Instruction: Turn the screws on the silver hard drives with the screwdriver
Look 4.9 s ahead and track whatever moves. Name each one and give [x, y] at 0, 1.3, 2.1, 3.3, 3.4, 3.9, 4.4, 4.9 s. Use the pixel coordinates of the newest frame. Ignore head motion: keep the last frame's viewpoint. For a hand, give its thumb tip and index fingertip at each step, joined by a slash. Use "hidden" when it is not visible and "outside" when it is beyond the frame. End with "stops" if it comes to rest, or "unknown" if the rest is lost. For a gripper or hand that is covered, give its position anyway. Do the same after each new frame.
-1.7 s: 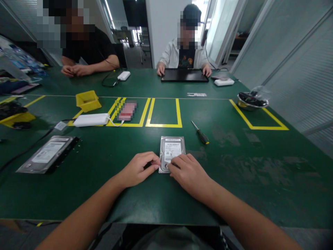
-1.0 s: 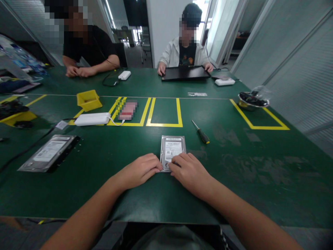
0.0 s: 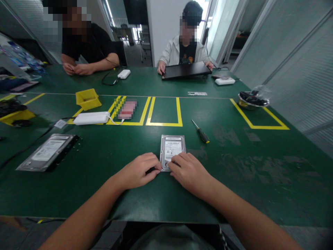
black and yellow screwdriver: [202, 133] [201, 133] [201, 127] [160, 152] [160, 152] [160, 151] [159, 154] [159, 154]
right hand: [171, 172]/[171, 169] [202, 137]/[204, 135] [207, 126]/[210, 119] [161, 154]/[155, 144] [161, 154]/[155, 145] [163, 152]/[156, 144] [163, 157]/[153, 147] [163, 156]/[153, 147]

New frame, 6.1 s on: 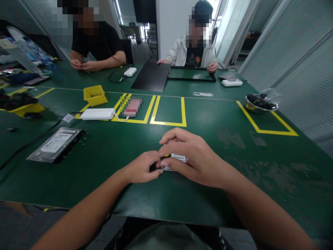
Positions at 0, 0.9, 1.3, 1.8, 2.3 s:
right hand: [166, 160]/[158, 160] [168, 159]/[156, 156] [174, 161]/[154, 163] [166, 159]/[158, 158] [170, 159]/[154, 155]

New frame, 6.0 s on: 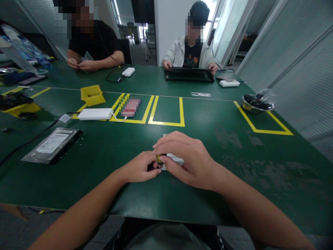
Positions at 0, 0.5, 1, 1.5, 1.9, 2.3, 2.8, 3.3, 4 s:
right hand: [166, 157]/[155, 159] [172, 157]/[152, 157] [165, 161]/[160, 163] [172, 159]/[158, 157] [168, 156]/[160, 153] [164, 158]/[160, 155] [165, 158]/[159, 159] stops

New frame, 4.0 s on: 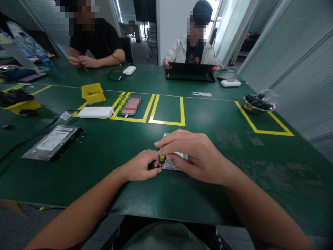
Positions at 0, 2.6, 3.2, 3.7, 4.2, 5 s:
right hand: [173, 156]/[159, 158] [168, 158]/[161, 157] [165, 160]/[160, 154] [168, 158]/[157, 156] [165, 159]/[160, 160] [174, 156]/[153, 153]

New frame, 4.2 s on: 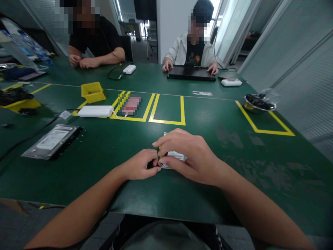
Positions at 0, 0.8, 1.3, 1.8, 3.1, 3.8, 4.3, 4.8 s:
black and yellow screwdriver: [160, 156] [162, 156] [161, 156] [161, 156] [209, 136] [211, 133] stops
left hand: [159, 168]/[158, 167] [159, 168]/[157, 166] [159, 168]/[160, 166] [159, 168]/[156, 167] [157, 149]/[153, 157] [162, 141]/[163, 139] [159, 142]/[161, 143] [159, 141]/[160, 142]
right hand: [165, 158]/[159, 160] [173, 155]/[152, 153] [168, 157]/[154, 151] [165, 159]/[153, 150] [210, 141]/[212, 139] [214, 138]/[216, 138] [216, 142]/[217, 141] [242, 153]/[243, 152]

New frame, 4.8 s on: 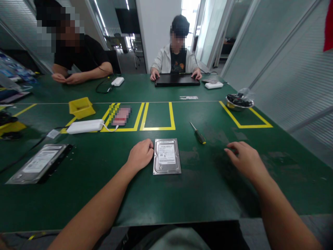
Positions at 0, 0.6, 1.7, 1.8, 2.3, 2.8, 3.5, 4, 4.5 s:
left hand: [150, 149]/[151, 149] [149, 151]/[151, 151] [149, 152]/[150, 151] [149, 152]/[150, 150] [149, 152]/[150, 150] [148, 151]/[149, 149] [154, 151]/[156, 151] [168, 164]/[172, 161] [170, 164]/[173, 162]
right hand: [226, 149]/[227, 148] [273, 158]/[273, 160] [282, 162]/[284, 166] [281, 164]/[283, 165] [280, 163]/[278, 165] [264, 147]/[267, 152] [173, 155]/[174, 158] [173, 161]/[172, 165] [174, 161]/[172, 166]

